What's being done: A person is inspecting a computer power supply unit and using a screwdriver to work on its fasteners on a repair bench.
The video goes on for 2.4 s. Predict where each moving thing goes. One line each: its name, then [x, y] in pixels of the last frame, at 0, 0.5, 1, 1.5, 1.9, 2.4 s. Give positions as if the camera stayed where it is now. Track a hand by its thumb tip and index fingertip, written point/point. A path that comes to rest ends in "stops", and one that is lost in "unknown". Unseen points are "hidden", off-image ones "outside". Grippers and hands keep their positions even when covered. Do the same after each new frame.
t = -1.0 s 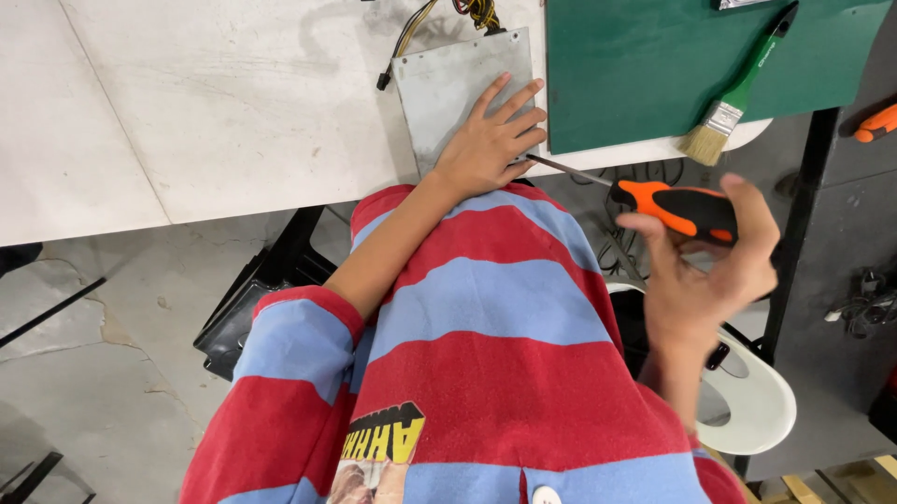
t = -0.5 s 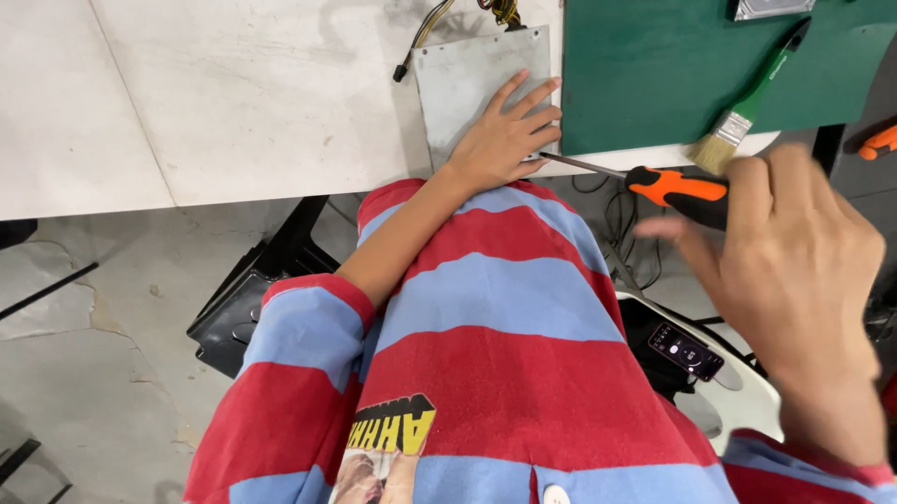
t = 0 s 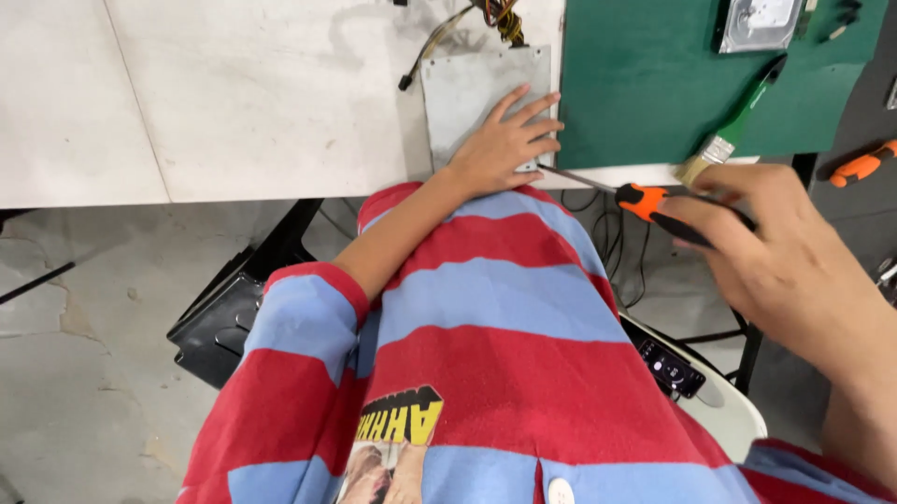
orange and black screwdriver: [648, 203] [642, 203] [641, 157] [619, 160] [614, 188] [605, 202]
left hand: [543, 177]/[556, 152] [547, 195]/[565, 149] [579, 165]/[603, 166] [566, 164]/[587, 180] [553, 189]/[596, 196] [559, 203]/[624, 186]
right hand: [670, 242]/[685, 186] [657, 218]/[679, 194] [713, 203]/[684, 147] [731, 199]/[643, 155] [730, 234]/[639, 200] [656, 233]/[611, 223]

